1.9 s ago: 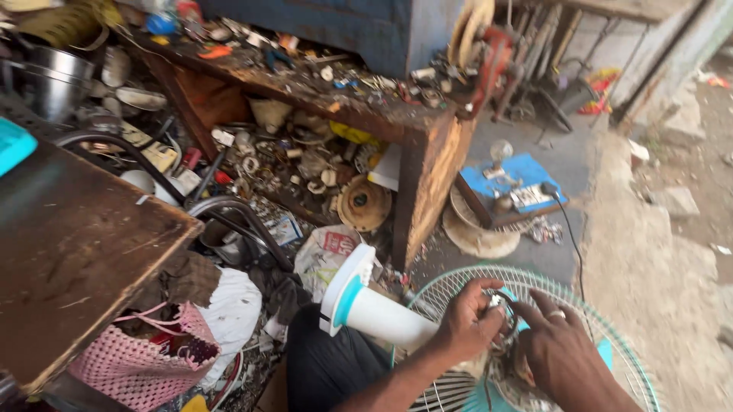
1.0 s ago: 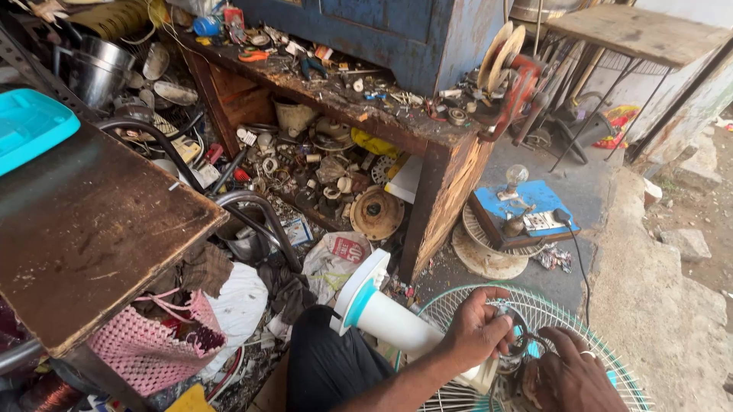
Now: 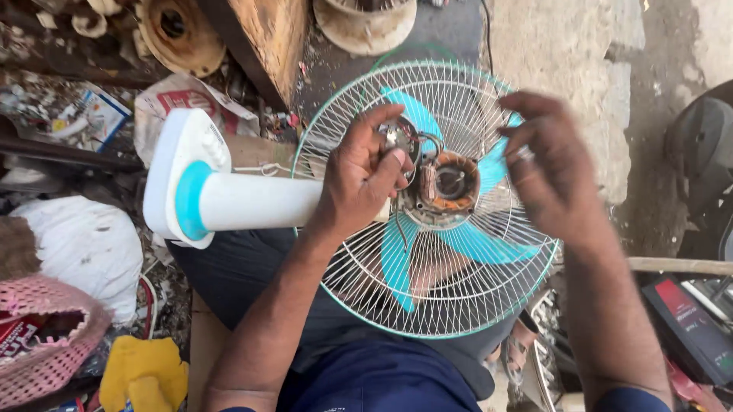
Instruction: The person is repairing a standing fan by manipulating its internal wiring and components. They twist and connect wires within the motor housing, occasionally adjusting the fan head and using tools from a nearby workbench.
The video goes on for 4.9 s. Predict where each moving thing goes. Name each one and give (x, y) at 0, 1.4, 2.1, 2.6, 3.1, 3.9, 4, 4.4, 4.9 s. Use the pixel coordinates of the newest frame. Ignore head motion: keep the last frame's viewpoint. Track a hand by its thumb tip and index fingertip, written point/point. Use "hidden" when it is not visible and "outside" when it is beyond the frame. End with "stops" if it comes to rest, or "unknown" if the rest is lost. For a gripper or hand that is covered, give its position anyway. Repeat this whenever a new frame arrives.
white and turquoise table fan: (395, 200) (403, 202) (394, 203) (393, 202) (414, 204) stops
left hand: (399, 155)/(406, 124) (411, 170)/(411, 164) (419, 167)/(418, 154) (414, 188)/(424, 162) (417, 175)/(424, 158) (415, 181)/(423, 153) (412, 193)/(421, 165) (386, 199)/(399, 181) (417, 197)/(417, 188)
right hand: (516, 162)/(514, 157) (428, 178)/(422, 157) (458, 165)/(454, 166) (438, 227)/(473, 146) (428, 219)/(456, 161) stops

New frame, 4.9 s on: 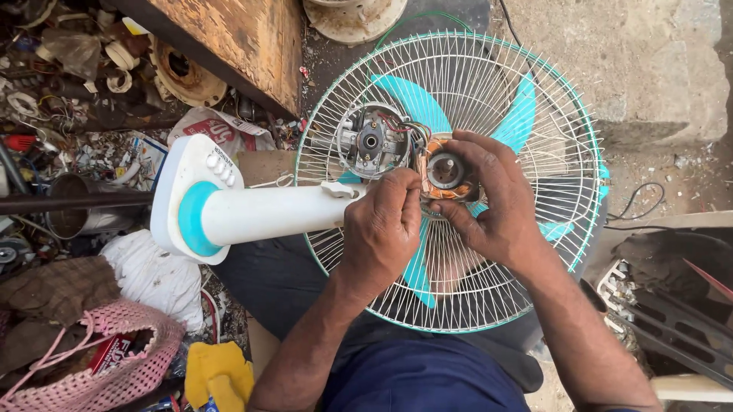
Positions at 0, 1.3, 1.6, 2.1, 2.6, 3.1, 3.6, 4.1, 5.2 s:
white and turquoise table fan: (412, 192) (409, 194) (405, 192) (398, 186) (399, 186) (403, 186) (404, 187) (405, 188) (399, 192)
left hand: (418, 187)/(413, 179) (418, 242)/(428, 212) (385, 295)/(394, 275) (234, 298)/(239, 276) (291, 300)/(292, 283) (283, 307)/(271, 281) (297, 302)/(293, 298) (340, 250)/(346, 235) (301, 212)/(308, 222)
right hand: (432, 208)/(453, 143) (433, 211)/(456, 145) (436, 210)/(457, 146) (476, 168)/(482, 123) (455, 136)/(459, 126) (448, 152)/(446, 145) (449, 146)/(446, 139) (452, 150)/(446, 145) (489, 146)/(492, 144)

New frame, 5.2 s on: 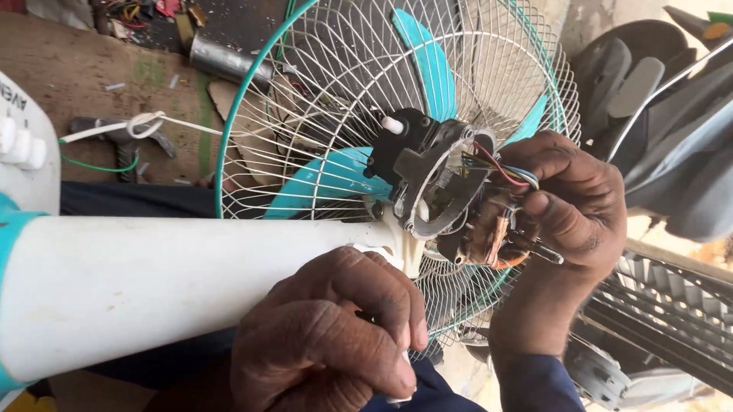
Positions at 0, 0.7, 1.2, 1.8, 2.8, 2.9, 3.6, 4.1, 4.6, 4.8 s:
white and turquoise table fan: (412, 229) (428, 235) (432, 242) (427, 224) (428, 223) (423, 222) (417, 224) (417, 224) (411, 219) (404, 210)
short white string: (401, 378) (426, 298) hidden hidden hidden hidden hidden hidden hidden hidden
left hand: (398, 377)/(398, 382) (409, 299)/(412, 285) (441, 274)/(478, 252) (445, 270)/(457, 239) (437, 256)/(453, 229) (436, 257)/(454, 231) (426, 253)/(443, 230) (423, 258)/(443, 234) (413, 265)/(428, 241) (377, 247)/(392, 232)
right hand: (539, 205)/(522, 188) (512, 205)/(497, 181) (484, 201)/(482, 178) (491, 182)/(470, 175) (461, 157)/(461, 144) (458, 152)/(453, 149) (471, 193)/(466, 163) (454, 209)/(449, 171) (451, 225)/(436, 188) (448, 222)/(432, 185)

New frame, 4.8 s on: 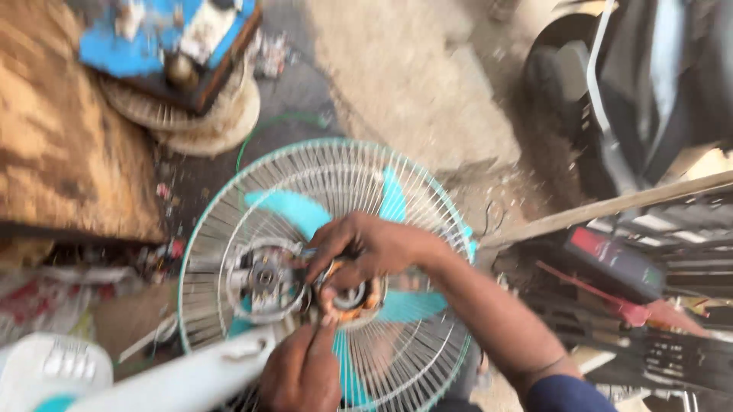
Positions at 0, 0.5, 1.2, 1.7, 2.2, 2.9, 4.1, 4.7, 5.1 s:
white and turquoise table fan: (315, 303) (318, 320) (311, 306) stops
left hand: (320, 341)/(320, 323) (298, 288)/(290, 278) (312, 289)/(308, 280) (312, 289)/(309, 281) (316, 287)/(313, 277) (318, 287)/(313, 281) (315, 284)/(314, 280) (320, 285)/(313, 279) (326, 291)/(318, 284)

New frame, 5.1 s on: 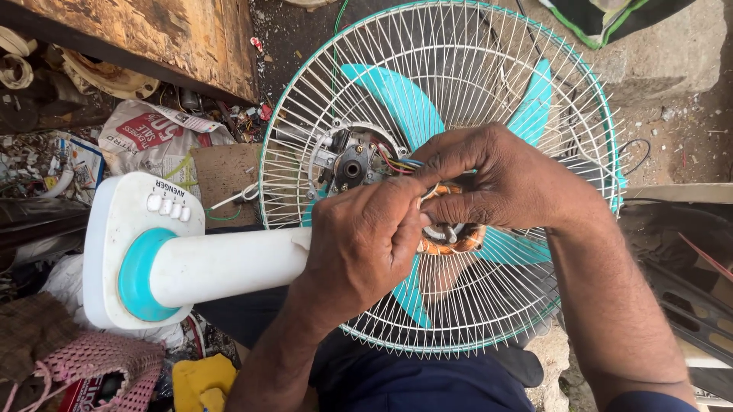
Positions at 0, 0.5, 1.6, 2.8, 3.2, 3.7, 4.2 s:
left hand: (423, 207)/(417, 196) (409, 199)/(406, 192) (401, 198)/(401, 193) (419, 203)/(413, 192) (416, 203)/(410, 191) (419, 206)/(411, 191) (415, 206)/(413, 198)

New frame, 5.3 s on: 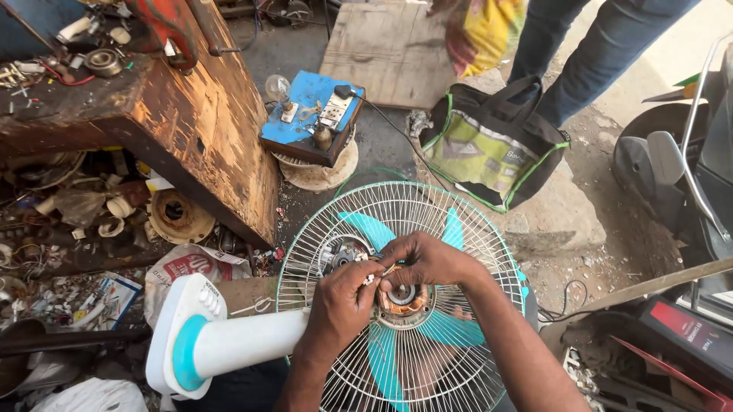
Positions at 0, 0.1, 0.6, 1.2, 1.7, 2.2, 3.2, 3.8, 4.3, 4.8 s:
short white string: (387, 271) (388, 270) (390, 274) (386, 276) (386, 272) (384, 265) (391, 257) (389, 265) (385, 260) (384, 270)
left hand: (377, 280)/(379, 265) (376, 282)/(383, 264) (386, 284)/(385, 267) (377, 285)/(379, 271) (375, 280)/(375, 265) (375, 277)/(373, 263) (392, 242)/(384, 240) (374, 250)/(376, 244) (371, 259)/(374, 247) (373, 272)/(371, 265)
right hand: (385, 290)/(373, 274) (385, 291)/(373, 273) (386, 293)/(380, 281) (389, 297)/(376, 278) (391, 289)/(372, 268) (393, 271)/(382, 250) (393, 274)/(378, 252) (398, 254)/(392, 247) (400, 245)/(401, 235) (395, 265)/(393, 264)

